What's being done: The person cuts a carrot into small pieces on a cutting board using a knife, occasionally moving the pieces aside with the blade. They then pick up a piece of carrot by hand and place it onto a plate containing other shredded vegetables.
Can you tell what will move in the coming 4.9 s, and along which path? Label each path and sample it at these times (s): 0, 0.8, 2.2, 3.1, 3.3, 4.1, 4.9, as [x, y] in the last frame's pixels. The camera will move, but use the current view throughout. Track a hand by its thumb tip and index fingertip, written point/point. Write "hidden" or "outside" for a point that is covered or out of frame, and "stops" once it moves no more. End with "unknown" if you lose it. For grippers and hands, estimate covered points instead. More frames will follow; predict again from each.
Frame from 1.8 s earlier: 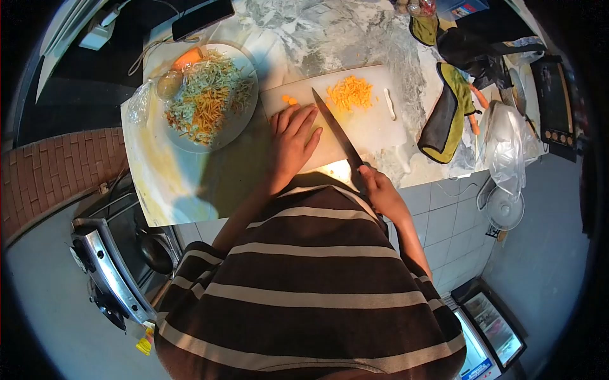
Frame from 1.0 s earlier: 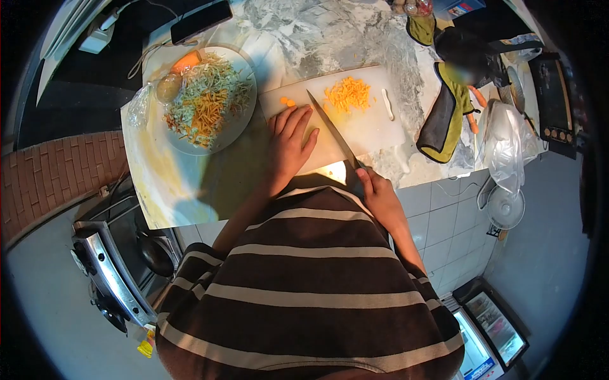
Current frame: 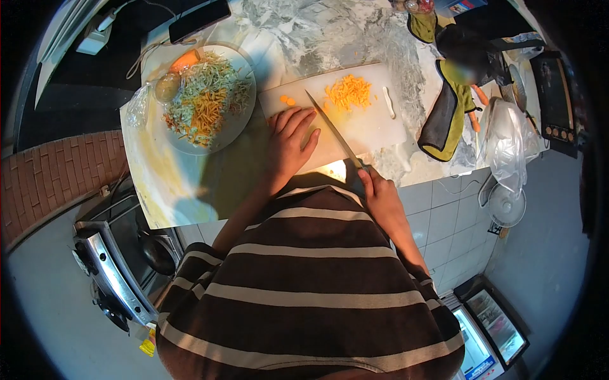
kitchen knife with black handle: [343, 142] [340, 143] [345, 144] [358, 138] [358, 139] [353, 143] [346, 144]
right hand: [362, 169]/[365, 174] [356, 169]/[366, 172] [370, 168]/[368, 192] [379, 167]/[375, 190] [379, 167]/[375, 190] [373, 172]/[367, 178] [366, 171]/[368, 174]

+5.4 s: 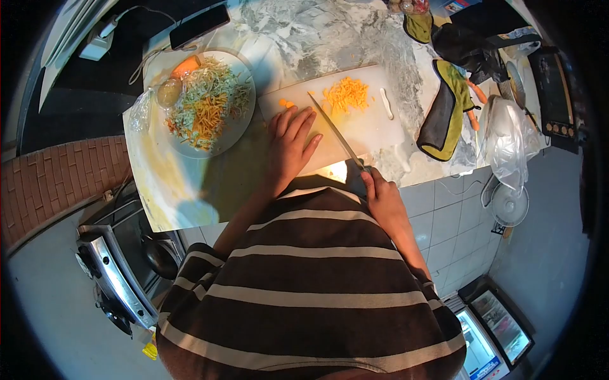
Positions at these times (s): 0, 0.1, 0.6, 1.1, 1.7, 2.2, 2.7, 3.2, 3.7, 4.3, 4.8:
kitchen knife with black handle: [344, 143] [344, 143] [344, 143] [343, 144] [342, 144] [341, 143] [342, 140] [352, 137] [359, 132] [369, 131] [368, 132]
right hand: [365, 172]/[369, 171] [364, 171]/[368, 172] [364, 171]/[369, 169] [363, 169]/[368, 171] [361, 170]/[367, 169] [358, 170]/[365, 170] [364, 165]/[365, 169] [378, 161]/[378, 187] [384, 161]/[382, 184] [390, 157]/[384, 182] [389, 158]/[384, 183]

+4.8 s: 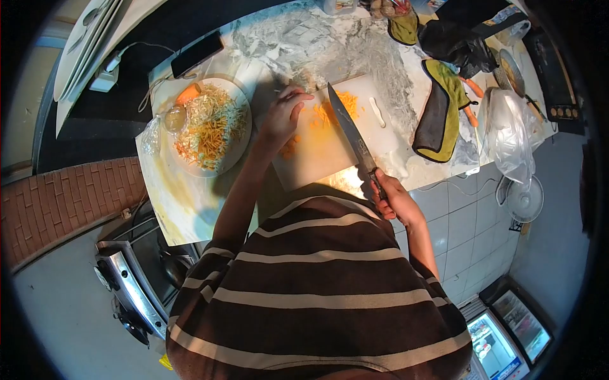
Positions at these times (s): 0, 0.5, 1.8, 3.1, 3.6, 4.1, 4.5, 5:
kitchen knife with black handle: [357, 142] [351, 140] [340, 156] [339, 155] [337, 155] [338, 153] [335, 151] [340, 140]
left hand: [304, 101]/[309, 94] [302, 106]/[303, 89] [313, 149]/[306, 128] [313, 149]/[306, 130] [312, 149]/[307, 130] [310, 147]/[307, 130] [311, 148]/[306, 131] [310, 133]/[307, 116]
right hand: [378, 165]/[377, 190] [374, 164]/[373, 188] [360, 181]/[365, 183] [360, 181]/[365, 180] [361, 180]/[367, 182] [361, 176]/[367, 177] [355, 172]/[364, 169] [357, 159]/[367, 160]

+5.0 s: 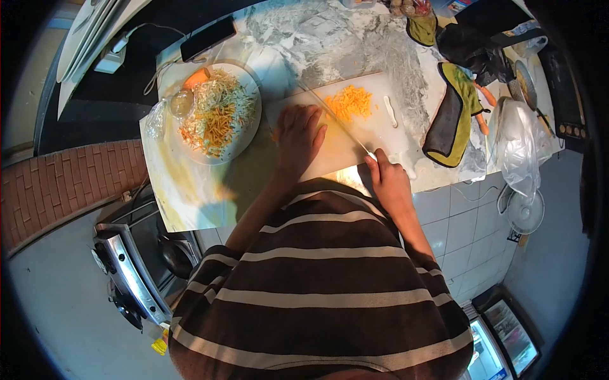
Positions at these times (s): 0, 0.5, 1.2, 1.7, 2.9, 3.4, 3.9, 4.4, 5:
kitchen knife with black handle: [351, 136] [367, 132] [352, 137] [353, 138] [343, 140] stops
right hand: [368, 157]/[377, 158] [381, 159]/[383, 163] [372, 165]/[374, 173] [371, 164]/[372, 168] [361, 163]/[363, 164] [355, 166]/[359, 162] [356, 159]/[357, 165] [358, 162]/[360, 169] [358, 165]/[361, 171]

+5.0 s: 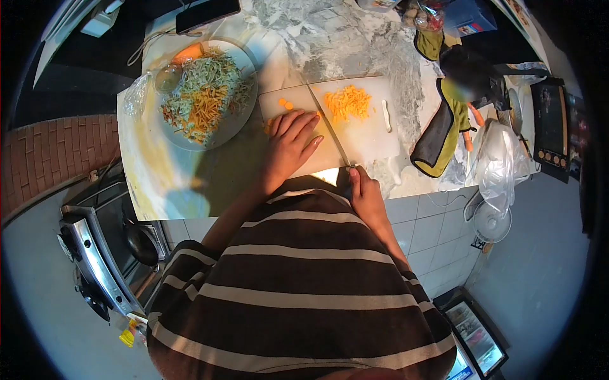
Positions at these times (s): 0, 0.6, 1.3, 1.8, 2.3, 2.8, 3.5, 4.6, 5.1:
kitchen knife with black handle: [336, 139] [333, 140] [336, 141] [352, 138] [342, 145] [340, 141] stops
left hand: [318, 136]/[318, 115] [320, 137]/[318, 116] [315, 133]/[314, 116] [319, 125]/[317, 107] [319, 122]/[319, 107] [317, 132]/[315, 114] [320, 133]/[319, 114] stops
right hand: [352, 167]/[352, 173] [347, 167]/[350, 173] [354, 165]/[350, 182] [370, 162]/[362, 183] [359, 169]/[354, 176] [356, 167]/[352, 174] [355, 170]/[353, 174] stops

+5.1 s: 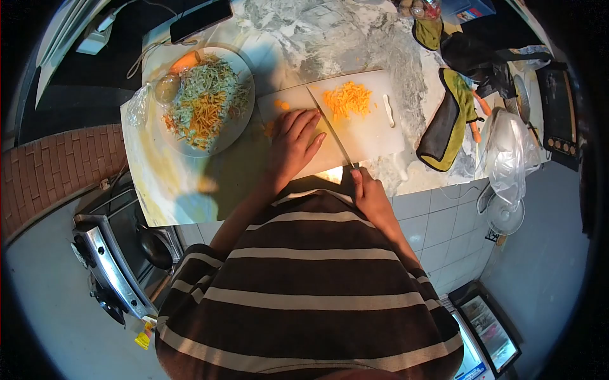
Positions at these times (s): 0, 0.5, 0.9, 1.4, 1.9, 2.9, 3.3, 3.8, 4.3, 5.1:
left hand: [322, 134]/[319, 113] [322, 134]/[319, 114] [320, 133]/[321, 114] [316, 130]/[316, 113] [315, 121]/[313, 105] [317, 133]/[318, 114] [319, 134]/[321, 112] [316, 133]/[316, 112] stops
right hand: [353, 169]/[357, 176] [353, 166]/[354, 172] [356, 164]/[353, 180] [358, 165]/[355, 183] [370, 163]/[365, 188] [361, 166]/[356, 174] stops

